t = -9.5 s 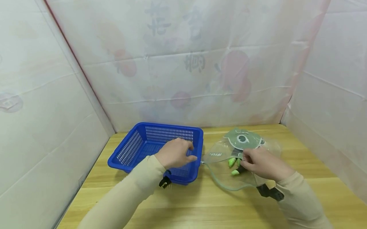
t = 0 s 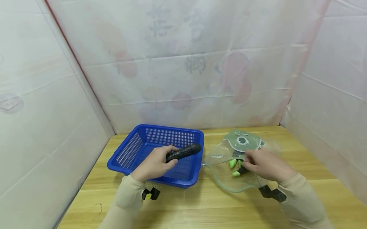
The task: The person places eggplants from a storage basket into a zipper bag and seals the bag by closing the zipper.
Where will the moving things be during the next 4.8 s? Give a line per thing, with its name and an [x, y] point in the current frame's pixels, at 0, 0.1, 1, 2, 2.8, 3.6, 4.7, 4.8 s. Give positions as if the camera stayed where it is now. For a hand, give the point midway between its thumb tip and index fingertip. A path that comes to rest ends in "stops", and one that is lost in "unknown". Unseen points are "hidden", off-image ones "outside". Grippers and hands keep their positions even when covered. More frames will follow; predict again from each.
dark eggplant with green stem: hidden [185, 153] [209, 160] [217, 175] [217, 174] [232, 173] [235, 180] [237, 179]

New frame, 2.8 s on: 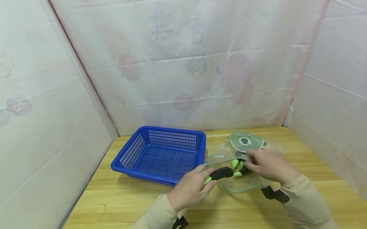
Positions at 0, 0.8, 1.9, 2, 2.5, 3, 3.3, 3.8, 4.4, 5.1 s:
dark eggplant with green stem: [218, 174] [233, 174] [237, 180] [238, 178] [244, 174] [248, 171] [250, 170] stops
left hand: [222, 177] [236, 175] [237, 193] [238, 192] [249, 184] [256, 179] [258, 180] [258, 182] [258, 181] [255, 178]

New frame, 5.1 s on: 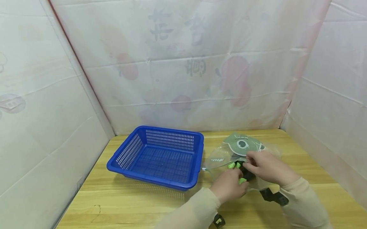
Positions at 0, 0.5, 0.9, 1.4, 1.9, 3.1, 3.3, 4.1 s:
dark eggplant with green stem: [249, 175] [260, 171] [260, 171] [260, 171] [260, 171] hidden hidden hidden
clear zipper bag with green cartoon print: [242, 163] [244, 162] [247, 162] [251, 162] [252, 162] [253, 158] stops
left hand: [252, 182] [243, 175] [236, 172] [228, 172] [232, 180] [228, 168] stops
right hand: [254, 166] [260, 163] [269, 159] [276, 156] [276, 156] [229, 172] [230, 171] [231, 169]

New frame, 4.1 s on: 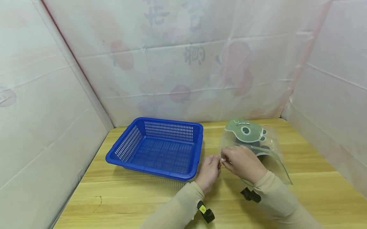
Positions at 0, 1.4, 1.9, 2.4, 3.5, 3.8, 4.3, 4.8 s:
clear zipper bag with green cartoon print: [252, 149] [246, 145] [245, 144] [243, 143] [241, 139] stops
right hand: [230, 161] [235, 161] [240, 159] [245, 156] [256, 145] [261, 143] [272, 139] [284, 137]

